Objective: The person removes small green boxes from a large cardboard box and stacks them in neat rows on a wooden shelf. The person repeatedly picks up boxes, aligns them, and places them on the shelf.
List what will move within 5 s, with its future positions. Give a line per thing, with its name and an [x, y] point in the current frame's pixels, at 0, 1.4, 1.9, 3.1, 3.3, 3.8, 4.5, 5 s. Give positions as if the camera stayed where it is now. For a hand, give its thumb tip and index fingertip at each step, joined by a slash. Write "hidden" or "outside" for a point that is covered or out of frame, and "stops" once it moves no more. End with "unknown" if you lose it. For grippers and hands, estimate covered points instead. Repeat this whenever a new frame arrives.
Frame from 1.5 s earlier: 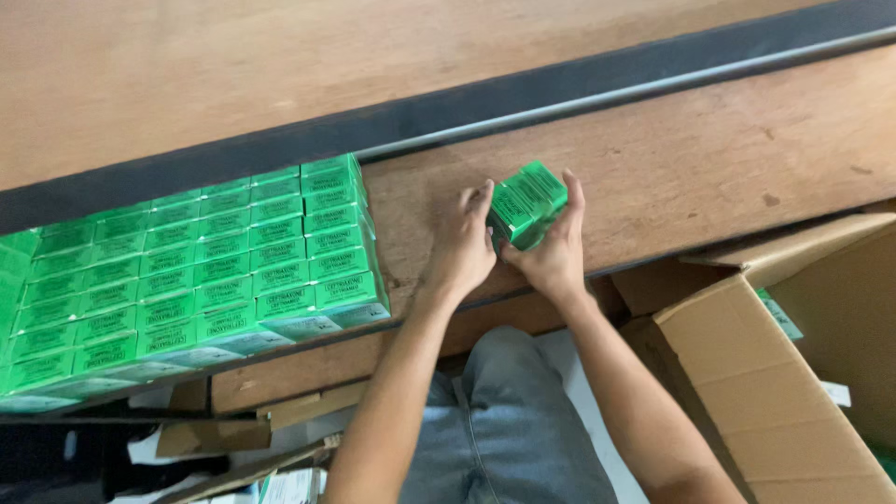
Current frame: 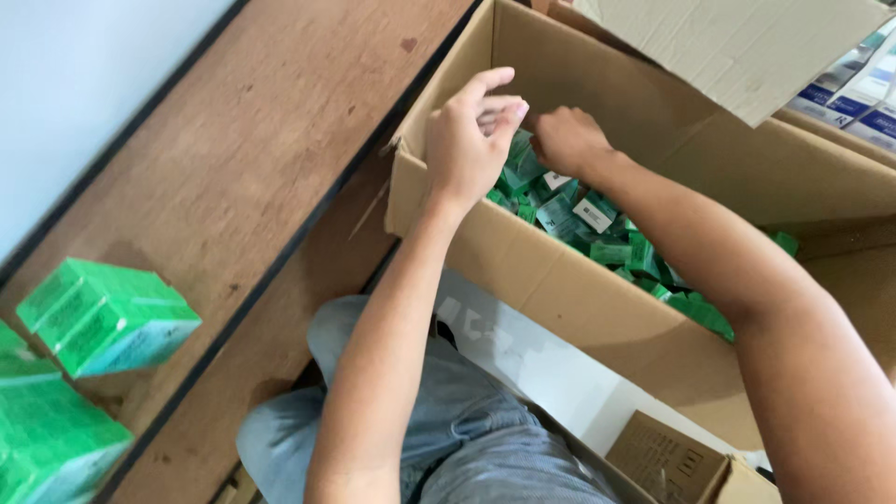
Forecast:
bunch of green medicine boxes: hidden [494, 83] [450, 79] [505, 94] [478, 89] [462, 72] [443, 88] [478, 87]
left hand: [520, 101]/[506, 66] [484, 86]/[458, 91] [442, 81]/[404, 73] [504, 102]/[453, 63] [478, 103]/[421, 77] [468, 89]/[398, 67] [450, 94]/[380, 87] [472, 95]/[416, 78]
right hand: [536, 147]/[535, 138] [509, 139]/[516, 64] [509, 190]/[481, 153] [498, 44]/[498, 32] [544, 12]/[515, 14] [489, 183]/[471, 161] [577, 116]/[539, 94] [517, 32]/[493, 17]

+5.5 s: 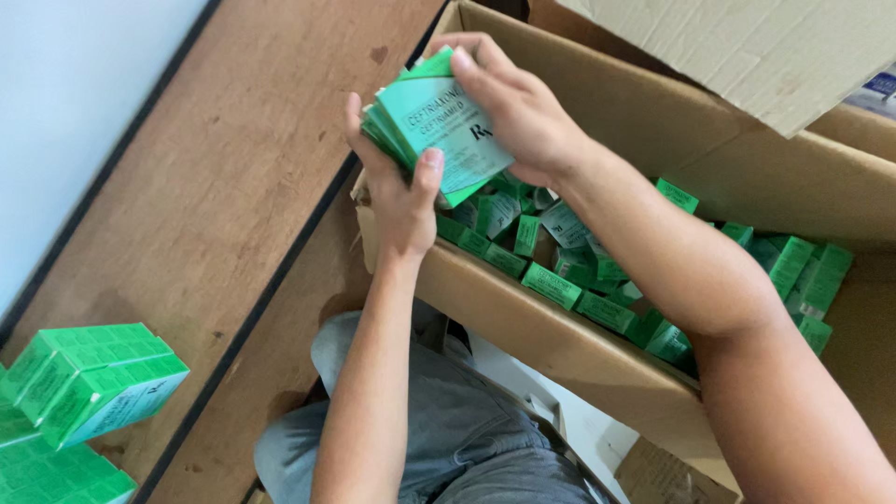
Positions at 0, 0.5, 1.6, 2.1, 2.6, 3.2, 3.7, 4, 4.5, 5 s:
bunch of green medicine boxes: [437, 129] [421, 112] [421, 116] [409, 124] [329, 163] [165, 324] [158, 336] [163, 324] [150, 356] [119, 395]
green ceftriaxone box: hidden hidden hidden hidden [490, 200] [289, 255] [230, 250] [244, 255] [238, 227] [223, 223]
green ceftriaxone box: hidden hidden hidden hidden [501, 116] [265, 191] [228, 194] [243, 198] [239, 182] [208, 216]
left hand: [432, 155]/[347, 101] [425, 155]/[329, 126] [422, 159]/[329, 130] [418, 159]/[319, 133] [346, 182]/[269, 162] [258, 303]/[126, 316] [246, 322]/[111, 307] [209, 332]/[110, 286] [187, 386]/[92, 320] [241, 290]/[119, 238]
right hand: [464, 52]/[431, 53] [468, 202]/[475, 184] [462, 240]/[456, 171] [476, 203]/[461, 161] [521, 155]/[488, 78] [333, 184]/[306, 144] [274, 183]/[257, 136] [287, 193]/[273, 146] [285, 171]/[278, 142] [273, 169]/[255, 187]

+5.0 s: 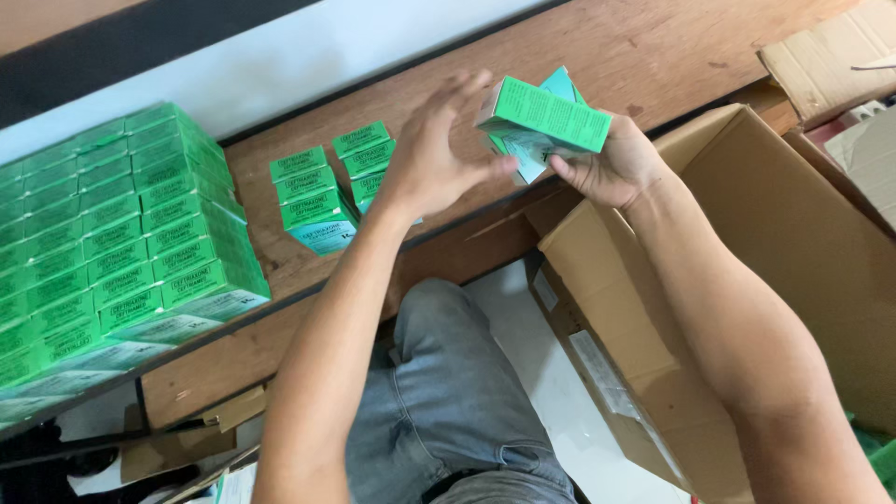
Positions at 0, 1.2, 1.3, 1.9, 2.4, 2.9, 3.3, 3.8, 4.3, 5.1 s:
green ceftriaxone box: [546, 118] [450, 145] [449, 130] [480, 119] [441, 130] [413, 145] [406, 121] stops
green ceftriaxone box: [549, 105] [512, 153] [512, 153] [504, 155] [504, 155] [504, 155] [504, 155] [419, 165] [432, 158] [405, 147]
left hand: [515, 169]/[476, 80] [441, 137]/[439, 105] [437, 120]/[428, 89] [427, 91]/[446, 117] [414, 218]/[361, 109] [398, 215]/[340, 130] [392, 212]/[353, 125] [394, 218]/[363, 128] [405, 215]/[367, 118] [764, 215]/[756, 200]
right hand: [575, 112]/[546, 116] [521, 164]/[516, 112] [523, 163]/[520, 114] [520, 129]/[512, 76] [447, 137]/[438, 95] [416, 144]/[407, 118] [498, 155]/[481, 73] [442, 175]/[423, 92] [442, 183]/[418, 98] [739, 278]/[732, 244]

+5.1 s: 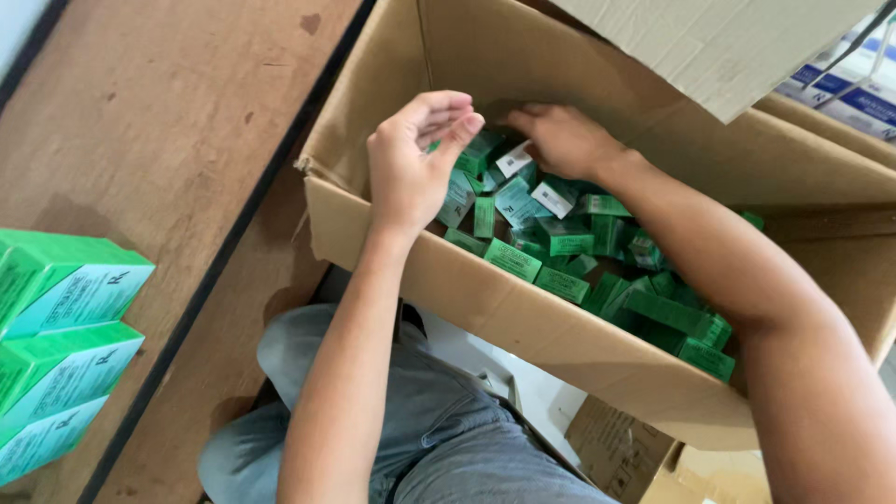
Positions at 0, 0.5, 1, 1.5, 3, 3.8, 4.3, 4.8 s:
green ceftriaxone box: [512, 160] [512, 148] [478, 135] [423, 121] [368, 125] [2, 368] outside [13, 349]
green ceftriaxone box: hidden hidden hidden hidden [427, 162] [94, 368] [63, 362] [91, 348]
left hand: [476, 117]/[464, 101] [470, 138]/[449, 101] [480, 190]/[442, 94] [462, 135]/[390, 89] [423, 184]/[362, 99] [139, 400]/outside [123, 366]/outside [122, 333]/[49, 290]
right hand: [531, 152]/[507, 123] [532, 166]/[523, 126] [528, 114]/[499, 110] [492, 105]/[464, 134] [456, 123]/[434, 86] [163, 339]/[19, 296] [134, 327]/outside [154, 316]/[23, 269]

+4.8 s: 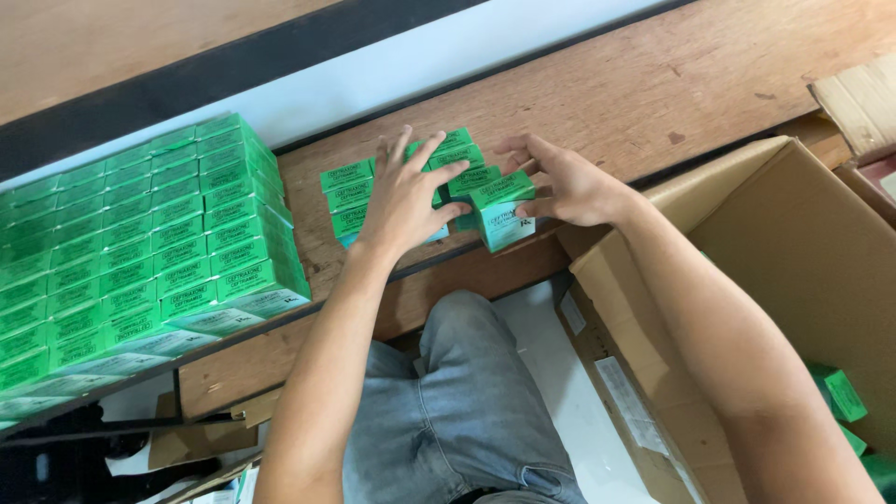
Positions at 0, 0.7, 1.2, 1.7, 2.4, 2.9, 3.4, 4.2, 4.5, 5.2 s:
green ceftriaxone box: [473, 182] [478, 195] [463, 200] stops
green ceftriaxone box: [504, 210] [511, 181] [504, 154] [505, 143] [486, 137] stops
green ceftriaxone box: hidden hidden hidden hidden hidden hidden hidden [773, 261] [663, 261] [550, 253]
left hand: [467, 217]/[464, 167] [486, 216]/[459, 122] [496, 214]/[441, 127] [493, 208]/[441, 130] [555, 176]/[527, 97] [729, 225]/[736, 196] [719, 211]/[716, 183] [743, 296]/[753, 236] [657, 295]/[651, 242] [570, 272]/[548, 236]
right hand: [518, 220]/[493, 149] [523, 190]/[511, 139] [514, 163]/[504, 126] [515, 151]/[500, 119] [609, 158]/[590, 92] [740, 298]/[724, 274] [669, 274]/[679, 250] [817, 292]/[857, 222] [714, 268]/[718, 240] [588, 255]/[584, 232]

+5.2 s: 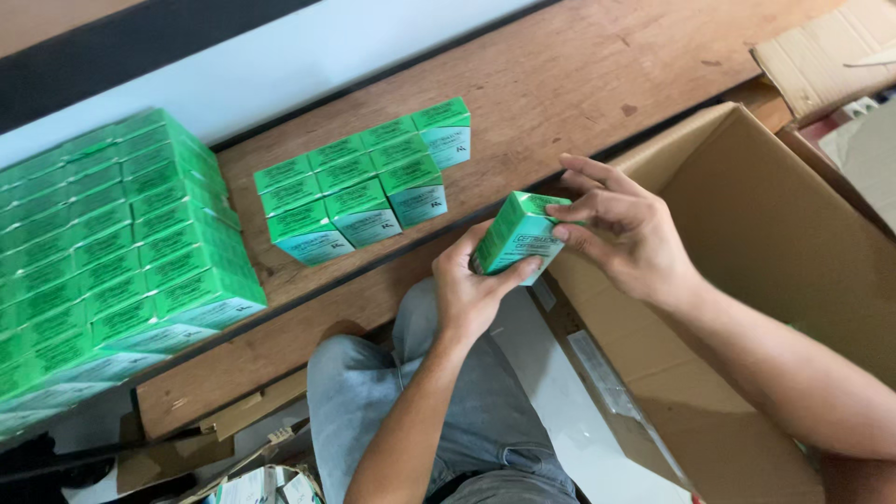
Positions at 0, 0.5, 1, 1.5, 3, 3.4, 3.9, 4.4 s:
green ceftriaxone box: [519, 237] [471, 149] [464, 148] [461, 149] [460, 142] [459, 141] [451, 140] hidden
left hand: [541, 254]/[515, 219] [452, 210]/[408, 94] [452, 146]/[451, 131] [448, 136]/[451, 128] [453, 144]/[452, 139] [458, 159]/[426, 104] [467, 178]/[415, 100] [665, 158]/[664, 124]
right hand: [557, 235]/[552, 212] [486, 148]/[472, 116] [480, 152]/[493, 110] [486, 127]/[488, 124] [478, 126]/[473, 117] [471, 160]/[470, 119] [465, 172]/[457, 136] [691, 198]/[661, 161]

